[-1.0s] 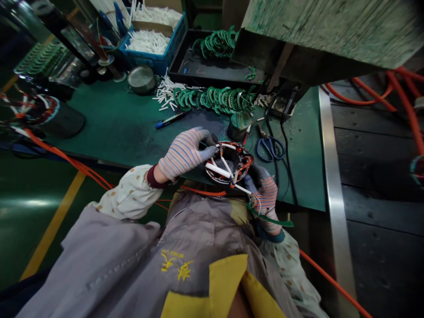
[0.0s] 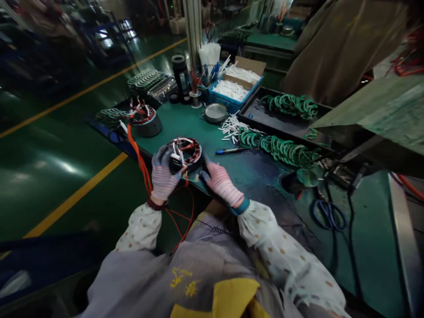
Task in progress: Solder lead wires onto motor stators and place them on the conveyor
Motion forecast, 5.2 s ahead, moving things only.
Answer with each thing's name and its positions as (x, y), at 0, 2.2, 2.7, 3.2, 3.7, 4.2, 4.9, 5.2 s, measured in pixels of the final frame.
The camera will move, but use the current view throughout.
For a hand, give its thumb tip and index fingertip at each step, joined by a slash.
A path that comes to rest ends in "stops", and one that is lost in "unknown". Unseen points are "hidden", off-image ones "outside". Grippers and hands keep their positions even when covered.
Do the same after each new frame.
motor stator with orange cable: (185, 156) hidden (181, 136) stops
motor stator with orange cable: hidden outside (394, 235) (285, 217) (281, 216) (285, 215) (292, 213) (315, 214)
right hand: (199, 173)/(195, 160) outside unknown

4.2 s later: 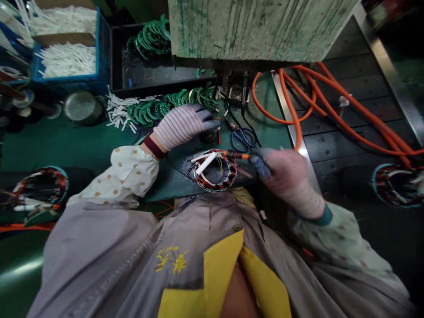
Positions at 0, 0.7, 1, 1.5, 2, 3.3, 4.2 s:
motor stator with orange cable: (217, 171) (216, 171) (219, 171) (214, 169) (214, 169) (216, 171) (201, 167)
left hand: (200, 123)/(215, 124) (224, 146)/(220, 146) (224, 143)/(221, 143) (203, 123)/(197, 123) (211, 122)/(202, 125) (236, 148)/(219, 152) (218, 148)/(211, 148)

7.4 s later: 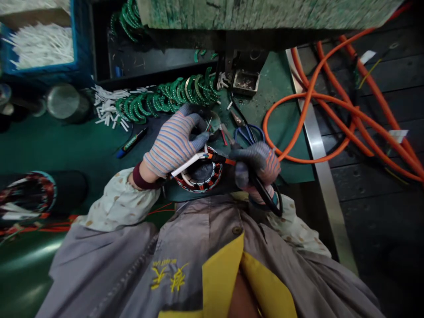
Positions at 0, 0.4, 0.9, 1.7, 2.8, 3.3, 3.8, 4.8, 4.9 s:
black soldering iron: (246, 168) (246, 170) (251, 159) (248, 168) (240, 147) (237, 148) (240, 149) (246, 151) (232, 138)
left hand: (208, 134)/(202, 134) (214, 136)/(201, 135) (217, 134)/(202, 133) (208, 131)/(202, 131) (205, 128)/(200, 129) (208, 129)/(199, 128) (204, 126)/(202, 127) (204, 126)/(199, 127) (204, 125)/(198, 126)
right hand: (224, 159)/(221, 151) (228, 164)/(222, 163) (227, 151)/(219, 142) (224, 159)/(217, 151) (219, 136)/(211, 129) (219, 135)/(209, 127) unknown

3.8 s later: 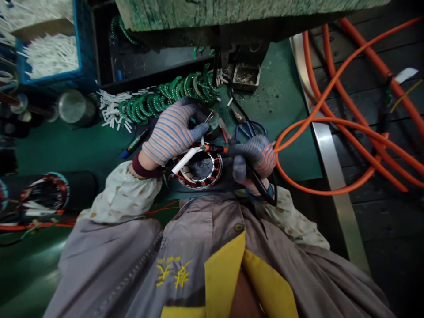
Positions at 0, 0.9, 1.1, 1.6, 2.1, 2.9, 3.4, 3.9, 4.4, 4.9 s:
black soldering iron: (239, 147) (246, 148) (231, 136) (229, 140) (246, 166) (230, 134) (249, 148) (248, 154) (252, 152) (250, 147)

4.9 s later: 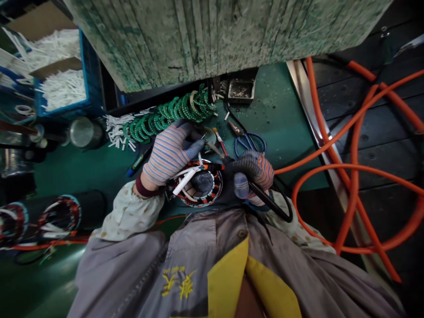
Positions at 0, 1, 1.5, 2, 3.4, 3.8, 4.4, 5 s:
motor stator with orange cable: (200, 184) (200, 184) (200, 184) (200, 184) (200, 184) (204, 182) (203, 176) (398, 117)
black soldering iron: (245, 179) (244, 178) (315, 126) (261, 99) (246, 92) stops
green curved circuit board: (202, 139) (200, 142) (200, 142) (195, 135) (201, 138) (207, 137) (207, 126) hidden
left hand: (201, 141)/(197, 143) (194, 142)/(193, 141) (195, 139)/(195, 136) (192, 137)/(191, 136) (158, 138)/(165, 134) (151, 167)/(151, 160) (146, 156)/(148, 153) (147, 150)/(143, 147)
right hand: (231, 176)/(223, 172) (228, 177)/(224, 170) (291, 114)/(277, 102) (234, 118)/(236, 110) (247, 149)/(245, 135) (213, 188)/(202, 191) (203, 190)/(209, 184) (375, 101)/(369, 116)

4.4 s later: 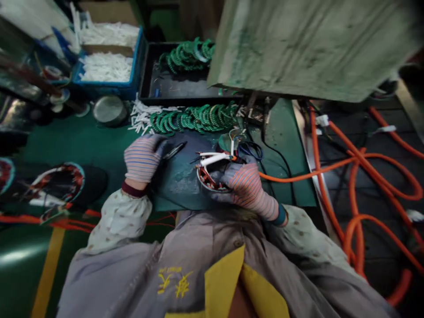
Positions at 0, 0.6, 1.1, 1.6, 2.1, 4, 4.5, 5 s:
motor stator with orange cable: (66, 184) (66, 184) (66, 184) (66, 184) (66, 184) (177, 192) (198, 191) (202, 187)
motor stator with orange cable: (217, 175) (367, 160) (384, 160) stops
left hand: (167, 145)/(166, 144) (170, 141)/(166, 137) (168, 131)/(161, 138) (215, 126)/(213, 136) (227, 138)/(224, 136) (188, 205)/(184, 199) (196, 212)/(205, 204) (223, 190)/(232, 187)
right hand: (213, 189)/(217, 185) (353, 146)/(347, 157) (335, 147)/(326, 149) (247, 154)/(244, 148) (229, 150)/(232, 148) (253, 134)/(253, 132) unknown

